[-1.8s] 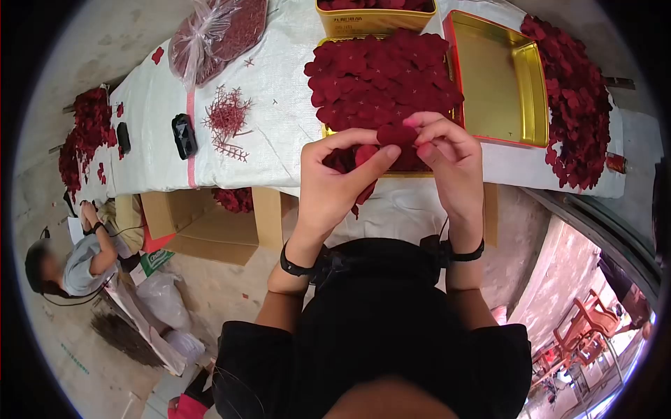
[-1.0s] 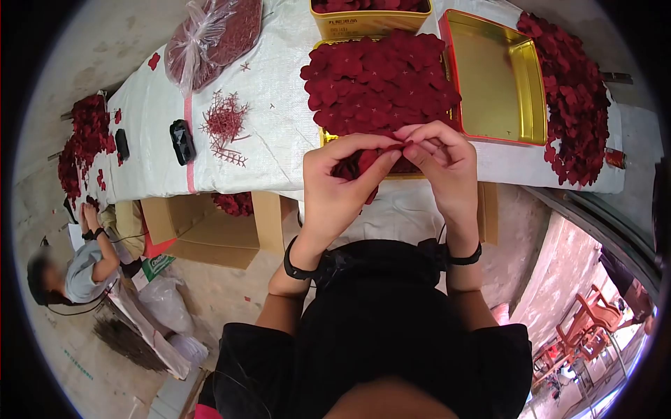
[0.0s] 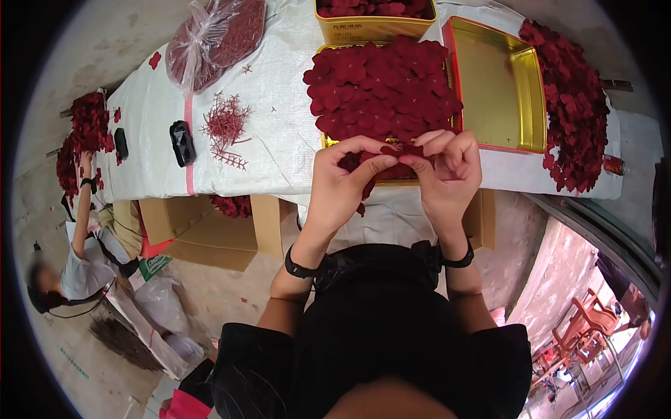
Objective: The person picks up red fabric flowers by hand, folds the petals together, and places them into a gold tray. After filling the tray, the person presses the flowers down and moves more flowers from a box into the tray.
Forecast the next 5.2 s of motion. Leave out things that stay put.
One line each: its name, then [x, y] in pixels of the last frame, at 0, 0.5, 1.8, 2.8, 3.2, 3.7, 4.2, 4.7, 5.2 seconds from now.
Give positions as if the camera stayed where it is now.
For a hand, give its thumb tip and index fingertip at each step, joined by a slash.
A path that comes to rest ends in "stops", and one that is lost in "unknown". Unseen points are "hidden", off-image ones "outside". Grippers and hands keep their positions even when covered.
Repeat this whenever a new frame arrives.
red fabric flower: [402, 153] [379, 161] [371, 138] [399, 137] [395, 145] [390, 147] [374, 143] [379, 148] [387, 145]
bunch of red fabric petals: [354, 164] [335, 164] [350, 153] [345, 154] [348, 156] [344, 157] [334, 157] [338, 158] [348, 162]
left hand: [387, 158]/[389, 156] [366, 160]/[371, 155] [360, 126]/[370, 126] [374, 146]/[368, 147] [382, 148]/[375, 139] [378, 148]/[369, 141] [365, 150]/[354, 140] [372, 152]/[363, 144] [383, 160]/[376, 148]
right hand: [406, 154]/[445, 161] [387, 158]/[409, 152] [376, 149]/[383, 128] [424, 142]/[427, 124] [409, 153]/[412, 140] [405, 154]/[410, 140] [407, 172]/[407, 164] [410, 166]/[409, 156] [397, 154]/[395, 146]

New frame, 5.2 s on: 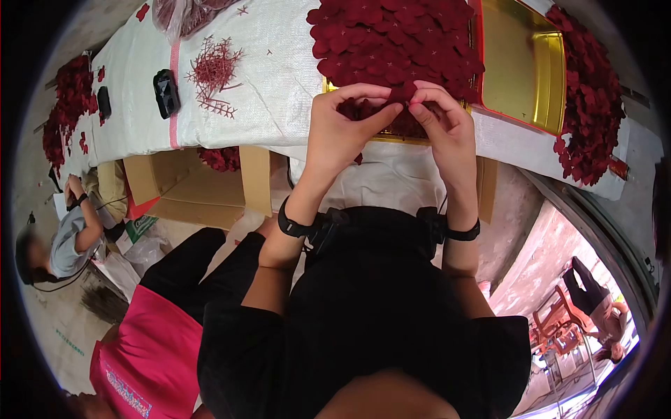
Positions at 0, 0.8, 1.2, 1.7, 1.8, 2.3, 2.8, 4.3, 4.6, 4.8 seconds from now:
red fabric flower: [403, 94] [409, 103] [408, 110] [407, 127] [408, 130] [424, 180] [429, 189] [387, 103] [393, 105] [397, 105]
bunch of red fabric petals: [354, 110] [363, 115] [359, 116] [356, 123] [352, 126] [354, 146] [356, 171] [336, 108] [343, 110] [345, 111]
left hand: [397, 111]/[390, 96] [395, 115]/[399, 102] [393, 115]/[399, 108] [389, 123]/[398, 118] [386, 124]/[395, 120] [407, 169]/[415, 163] [408, 171]/[418, 174] [379, 100]/[364, 88] [385, 103]/[371, 91] [390, 104]/[375, 93]
right hand: [413, 107]/[412, 97] [410, 108]/[413, 95] [409, 114]/[447, 106] [414, 124]/[444, 139] [418, 127]/[445, 146] [432, 159]/[470, 183] [432, 173]/[467, 193] [431, 122]/[430, 114] [420, 126]/[419, 114] [410, 121]/[410, 110]

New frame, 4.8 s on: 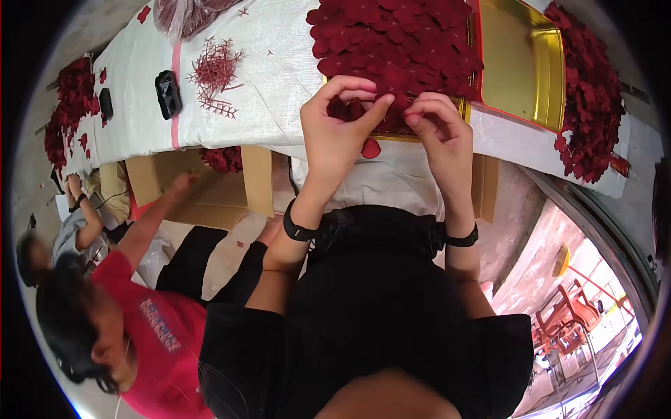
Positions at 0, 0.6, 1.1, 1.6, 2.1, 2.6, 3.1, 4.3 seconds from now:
red fabric flower: [396, 103] [400, 106] [402, 107] [410, 99] [415, 102] [410, 100] stops
bunch of red fabric petals: [345, 109] [351, 110] [356, 111] [370, 123] [367, 134] [345, 114] [346, 117] [350, 116]
left hand: [389, 102]/[374, 90] [394, 105]/[379, 90] [397, 105]/[383, 94] [393, 115]/[391, 106] [399, 122]/[382, 127] [398, 103]/[362, 102] [399, 108]/[366, 105] [402, 106]/[368, 107]
right hand: [409, 118]/[410, 107] [408, 116]/[409, 105] [408, 116]/[408, 108] [406, 112]/[422, 99] [413, 116]/[437, 117] [424, 115]/[441, 103] [420, 120]/[424, 107] [420, 117]/[421, 107]

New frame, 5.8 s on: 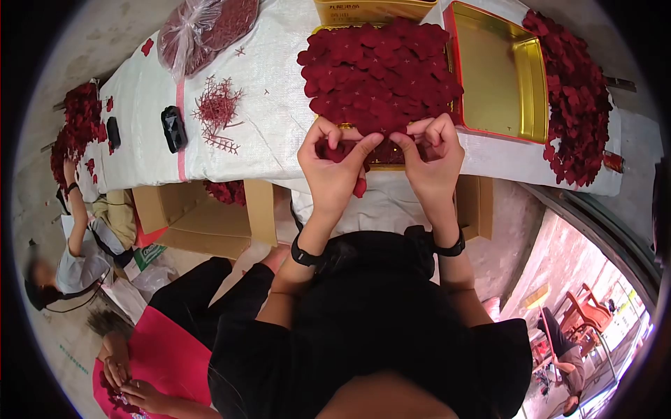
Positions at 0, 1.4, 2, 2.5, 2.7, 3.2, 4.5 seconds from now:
red fabric flower: [384, 124] [379, 122] [380, 115] [356, 93] [350, 78] hidden hidden
bunch of red fabric petals: [335, 151] [331, 141] [331, 138] [302, 120] [299, 113] [304, 113] [304, 116]
left hand: [375, 138]/[335, 147] [374, 131]/[334, 137] [369, 131]/[340, 135] [338, 107]/[317, 113] [332, 99]/[313, 104] [334, 100]/[318, 104] [332, 102]/[318, 106]
right hand: [396, 135]/[428, 144] [393, 144]/[406, 111] [395, 127]/[403, 105] [370, 94]/[377, 77] [353, 67]/[362, 55] [363, 66]/[364, 49] unknown

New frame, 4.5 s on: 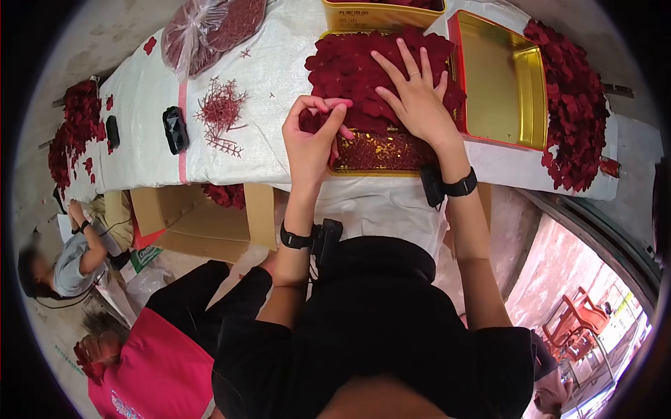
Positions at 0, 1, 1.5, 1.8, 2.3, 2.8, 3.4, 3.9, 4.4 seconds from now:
bunch of red fabric petals: [313, 120] [352, 136] [353, 137] [350, 133] [342, 136] [330, 144] [348, 139] [348, 147] [342, 147]
red fabric flower: hidden [383, 135] [407, 130] [397, 135] [398, 125] [379, 124] [389, 140] [387, 145] [380, 145]
left hand: [342, 107]/[328, 111] [331, 93]/[340, 106] [390, 140]/[388, 130] [386, 132]/[383, 128] [380, 127]/[384, 129] [366, 141]/[364, 136] [384, 140]/[376, 131] [380, 147]/[373, 142] [372, 146]/[364, 141]

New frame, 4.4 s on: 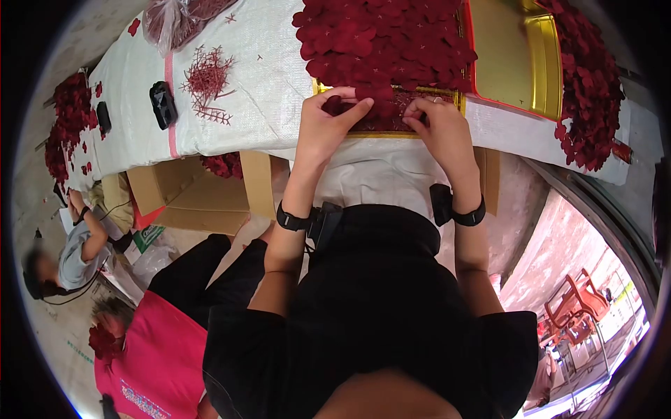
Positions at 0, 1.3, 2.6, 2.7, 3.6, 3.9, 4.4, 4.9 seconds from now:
bunch of red fabric petals: [335, 106] [356, 113] [352, 99] [348, 94] [373, 113] [361, 115] [357, 115] [351, 120]
red fabric flower: [379, 103] [401, 100] [399, 95] [399, 91] hidden hidden hidden hidden
left hand: [369, 104]/[360, 99] [395, 115]/[391, 103] [383, 99]/[392, 94] [380, 92]/[389, 87] [385, 119]/[372, 106] [375, 121]/[362, 112] [371, 120]/[366, 102] [365, 123]/[361, 113]
right hand: [410, 120]/[413, 112] [410, 115]/[414, 106] [404, 98]/[435, 113] [404, 90]/[430, 105] [424, 120]/[426, 107] [425, 120]/[424, 115] [422, 117]/[418, 106] [409, 114]/[409, 100]

